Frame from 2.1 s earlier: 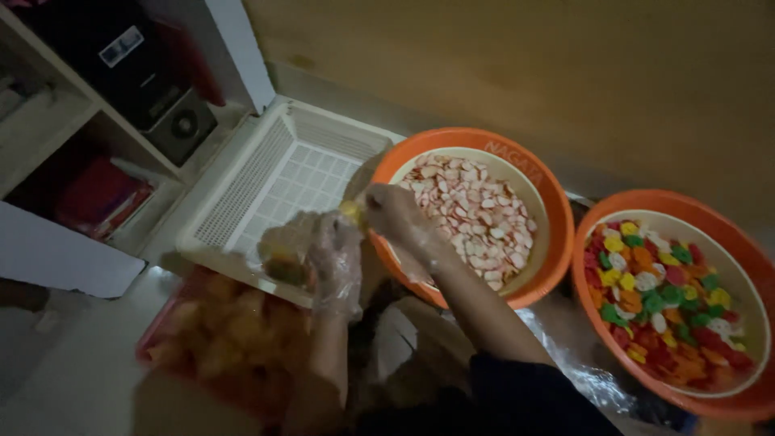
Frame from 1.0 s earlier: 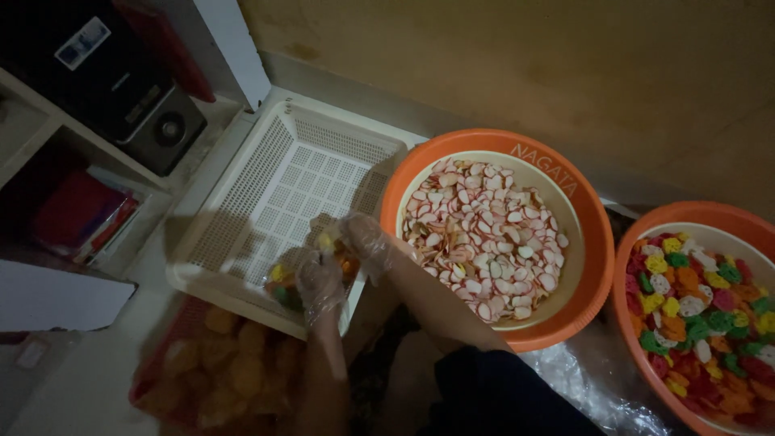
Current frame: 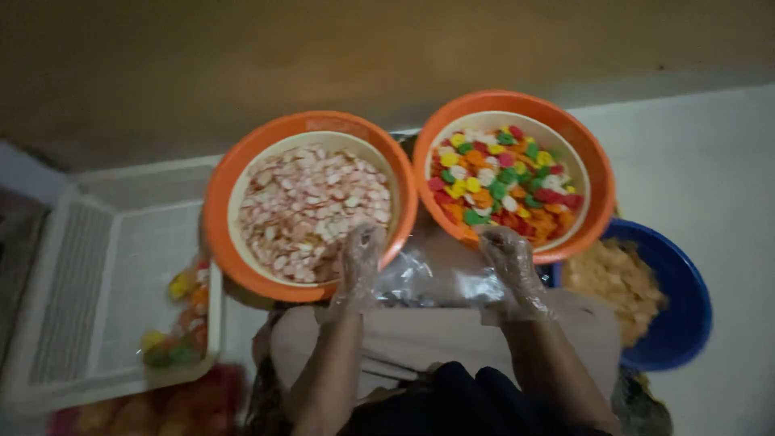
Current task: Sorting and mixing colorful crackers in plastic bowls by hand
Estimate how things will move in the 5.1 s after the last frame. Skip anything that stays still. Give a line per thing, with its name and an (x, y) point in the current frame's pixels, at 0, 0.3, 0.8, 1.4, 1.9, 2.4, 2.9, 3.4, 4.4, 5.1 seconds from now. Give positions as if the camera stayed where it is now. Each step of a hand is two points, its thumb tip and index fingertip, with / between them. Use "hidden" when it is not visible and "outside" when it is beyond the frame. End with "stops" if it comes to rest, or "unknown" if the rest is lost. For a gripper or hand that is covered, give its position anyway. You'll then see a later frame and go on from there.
clear plastic bag: (424, 276) (424, 276) (424, 276) (426, 277) (442, 266) (461, 236) (474, 225) (476, 215) (490, 223) (490, 221)
left hand: (382, 234)/(373, 228) (400, 233)/(391, 229) (395, 237)/(387, 239) (395, 239)/(387, 242) (404, 244)/(399, 235) (425, 237)/(417, 224) (440, 223)/(432, 209) (432, 212)/(437, 215) (497, 215)/(491, 205) (490, 214)/(487, 208)
right hand: (481, 243)/(478, 235) (483, 266)/(483, 258) (451, 273)/(455, 269) (441, 290)/(453, 280) (465, 252)/(463, 248) (516, 208)/(522, 210) (524, 198)/(532, 209) (530, 207)/(528, 200) (486, 219)/(491, 212) (499, 209)/(504, 208)

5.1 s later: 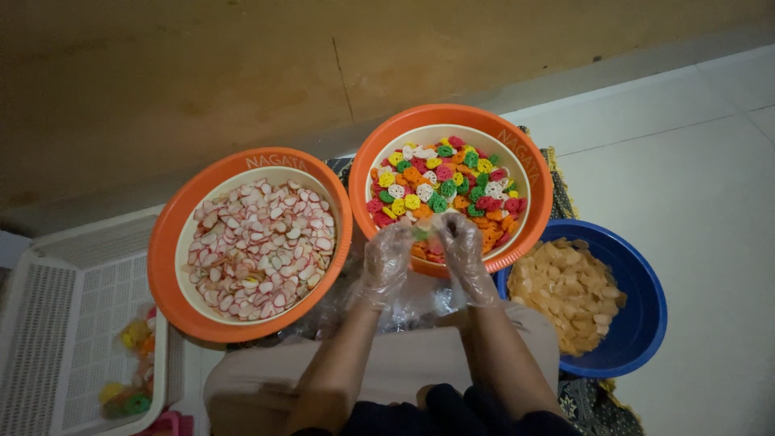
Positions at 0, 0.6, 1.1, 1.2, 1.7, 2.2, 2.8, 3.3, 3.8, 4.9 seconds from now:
clear plastic bag: (421, 240) (418, 243) (421, 243) (416, 244) (403, 244) (410, 243) (420, 245) stops
left hand: (419, 233)/(415, 227) (409, 227)/(408, 227) (411, 260)/(412, 238) (401, 243)/(397, 225) (388, 231)/(393, 228) (405, 238)/(405, 228) (414, 222)/(417, 219) (400, 235)/(399, 224) (402, 228)/(403, 224) (412, 221)/(410, 224)
right hand: (430, 227)/(436, 224) (427, 232)/(429, 224) (434, 214)/(434, 212) (435, 225)/(436, 220) (407, 256)/(411, 243) (433, 219)/(434, 228) (418, 238)/(417, 222) (439, 211)/(440, 216) (426, 260)/(434, 254) (411, 226)/(416, 214)

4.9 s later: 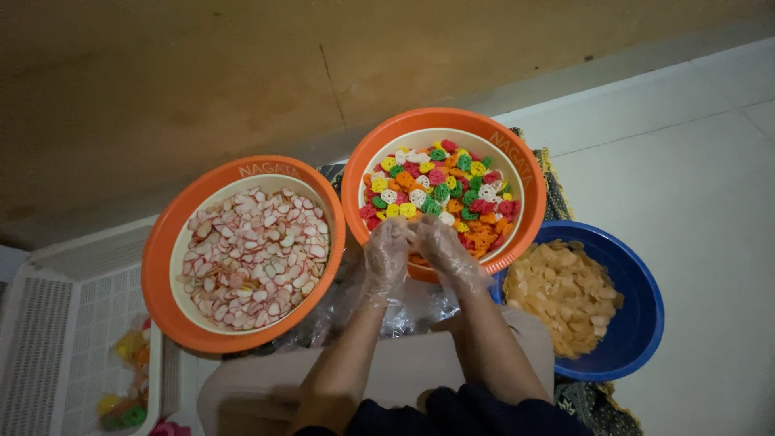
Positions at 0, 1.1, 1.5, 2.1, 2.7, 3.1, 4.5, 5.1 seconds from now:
right hand: (407, 228)/(412, 215) (425, 229)/(436, 231) (405, 237)/(411, 223) (415, 224)/(411, 218) (421, 224)/(423, 228) (430, 216)/(434, 216) (448, 226)/(448, 229) (402, 234)/(408, 216)

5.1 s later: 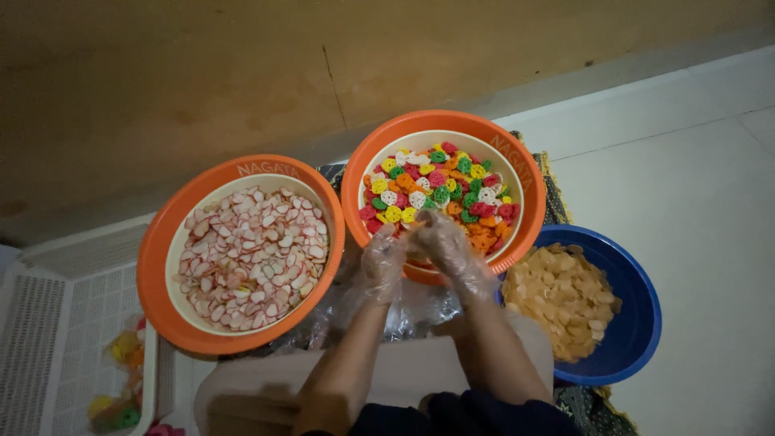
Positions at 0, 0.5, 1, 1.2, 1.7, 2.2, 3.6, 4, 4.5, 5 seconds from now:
left hand: (402, 237)/(396, 229) (405, 241)/(397, 228) (404, 237)/(393, 231) (419, 241)/(415, 237) (403, 234)/(403, 243) (391, 239)/(388, 237) (403, 242)/(395, 236) (410, 236)/(395, 233) (409, 240)/(397, 234) (394, 238)/(392, 236)
right hand: (401, 238)/(407, 220) (408, 231)/(403, 226) (412, 230)/(411, 225) (411, 233)/(407, 228) (422, 221)/(421, 215) (417, 248)/(421, 240) (433, 252)/(439, 255) (411, 238)/(417, 230) (418, 250)/(423, 244) (423, 234)/(432, 235)

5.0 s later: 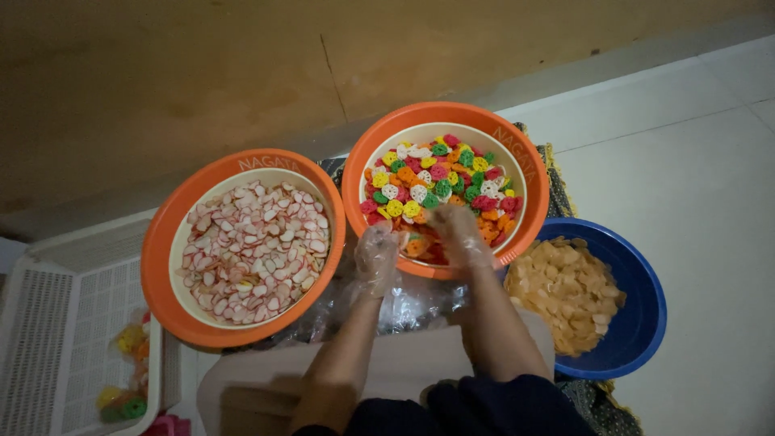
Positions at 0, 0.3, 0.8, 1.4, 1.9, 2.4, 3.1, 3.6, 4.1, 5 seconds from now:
right hand: (424, 226)/(433, 227) (435, 249)/(435, 246) (416, 233)/(419, 221) (393, 236)/(396, 233) (440, 249)/(441, 247) (419, 224)/(430, 220) (428, 230)/(430, 233) (437, 232)/(441, 227) (439, 266)/(428, 243) (397, 235)/(401, 222)

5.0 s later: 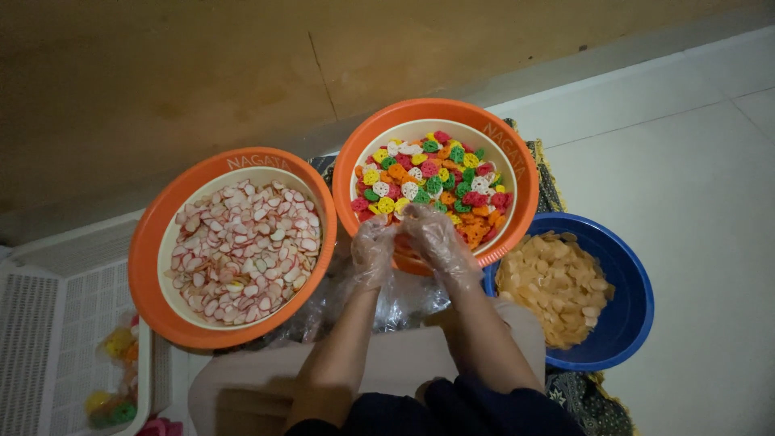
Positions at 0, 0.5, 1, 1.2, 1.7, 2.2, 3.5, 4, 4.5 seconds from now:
right hand: (388, 232)/(392, 219) (379, 225)/(385, 204) (426, 240)/(432, 232) (424, 276)/(423, 253) (411, 218)/(416, 212) (405, 229)/(404, 216) (433, 249)/(440, 252) (424, 225)/(429, 228) (409, 229)/(407, 233)

